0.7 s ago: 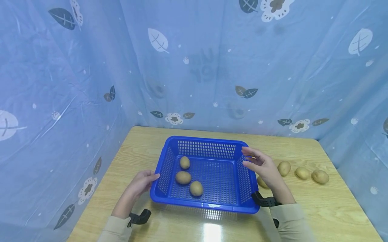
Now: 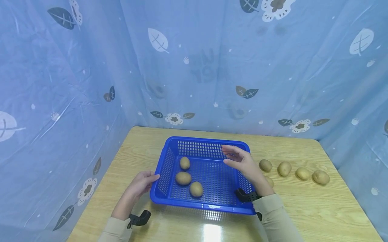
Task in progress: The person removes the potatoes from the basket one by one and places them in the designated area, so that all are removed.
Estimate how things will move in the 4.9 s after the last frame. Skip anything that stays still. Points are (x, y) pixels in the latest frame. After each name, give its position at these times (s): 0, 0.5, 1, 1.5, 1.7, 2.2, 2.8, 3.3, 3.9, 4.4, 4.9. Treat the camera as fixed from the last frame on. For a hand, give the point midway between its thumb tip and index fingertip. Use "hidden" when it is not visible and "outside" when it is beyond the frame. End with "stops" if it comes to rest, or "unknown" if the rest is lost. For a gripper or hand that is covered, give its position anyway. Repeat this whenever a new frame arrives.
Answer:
right hand: (225, 154) (216, 148) (207, 149) (201, 157) (199, 165) (197, 175) (197, 183) (197, 188) (196, 191) stops

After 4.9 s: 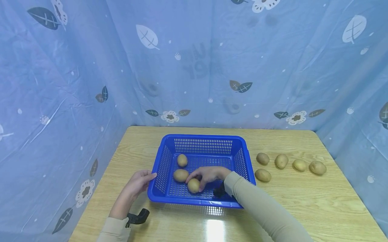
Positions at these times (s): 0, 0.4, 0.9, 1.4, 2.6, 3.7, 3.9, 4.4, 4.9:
round yellow potato: (194, 186) (194, 186) (197, 183) (198, 173) (204, 150) (215, 142) (218, 140) (230, 137) (242, 139)
right hand: (194, 189) (194, 189) (197, 187) (197, 175) (203, 152) (215, 142) (217, 141) (230, 137) (242, 138)

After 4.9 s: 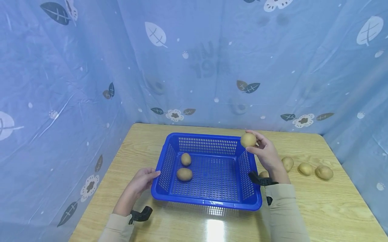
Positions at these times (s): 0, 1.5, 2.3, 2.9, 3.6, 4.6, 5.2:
round yellow potato: (249, 141) (295, 169) (291, 179) (288, 180) stops
right hand: (248, 139) (295, 167) (292, 177) (289, 178) (290, 179) (295, 180) (302, 173)

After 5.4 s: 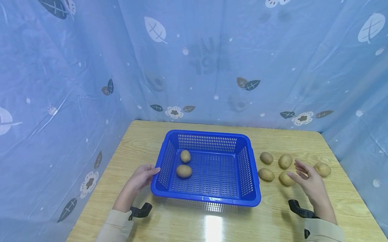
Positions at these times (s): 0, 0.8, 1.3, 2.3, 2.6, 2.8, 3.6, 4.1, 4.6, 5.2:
right hand: (296, 167) (270, 155) (258, 148) (219, 140) (209, 138) (205, 137) (190, 139) (190, 146) (189, 152) (186, 156)

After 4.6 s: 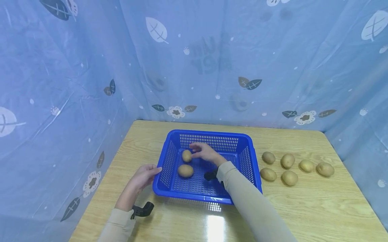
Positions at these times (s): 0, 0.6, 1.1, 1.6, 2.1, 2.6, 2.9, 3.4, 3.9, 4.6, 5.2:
oval yellow potato: (187, 156) (187, 156) (187, 156) (188, 156) (189, 155) (188, 149) (188, 146) (193, 139) (202, 139) (218, 138) (232, 137)
right hand: (191, 152) (187, 156) (186, 157) (187, 156) (188, 155) (187, 150) (187, 146) (191, 139) (201, 139) (218, 138) (233, 137)

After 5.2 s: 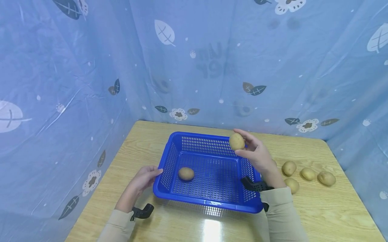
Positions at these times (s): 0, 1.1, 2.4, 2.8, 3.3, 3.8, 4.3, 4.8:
oval yellow potato: (237, 142) (279, 158) (311, 189) stops
right hand: (237, 142) (281, 156) (314, 185) (312, 185) (313, 185) (314, 185) (317, 186) (325, 189)

